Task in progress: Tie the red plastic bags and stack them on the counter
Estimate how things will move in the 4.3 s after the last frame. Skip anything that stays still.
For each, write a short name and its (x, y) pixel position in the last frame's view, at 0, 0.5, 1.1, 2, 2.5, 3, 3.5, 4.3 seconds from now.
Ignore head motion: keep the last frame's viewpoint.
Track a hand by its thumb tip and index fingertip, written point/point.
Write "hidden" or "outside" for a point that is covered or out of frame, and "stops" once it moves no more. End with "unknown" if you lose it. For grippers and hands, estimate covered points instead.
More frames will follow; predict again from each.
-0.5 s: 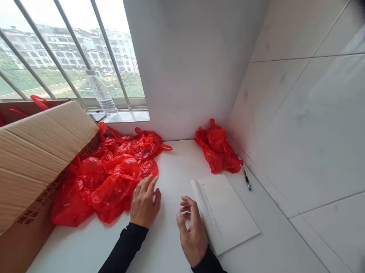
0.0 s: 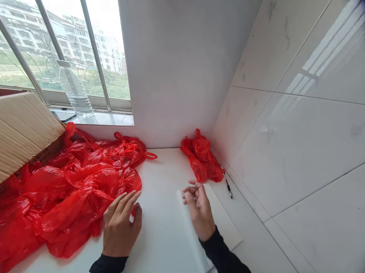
red plastic bag: (201, 149) (202, 151) (147, 234) outside outside outside outside outside
left hand: (138, 205)/(141, 193) (111, 208)/(105, 194) (150, 262)/(142, 230) (134, 271)/(128, 245) outside/(127, 247) outside/(121, 251) outside outside/(134, 267)
right hand: (189, 190)/(189, 181) (204, 148)/(206, 147) (157, 240)/(159, 220) (161, 266)/(152, 257) (161, 272)/outside (173, 238)/(170, 229) (168, 239)/(165, 240) (169, 241)/(170, 242)

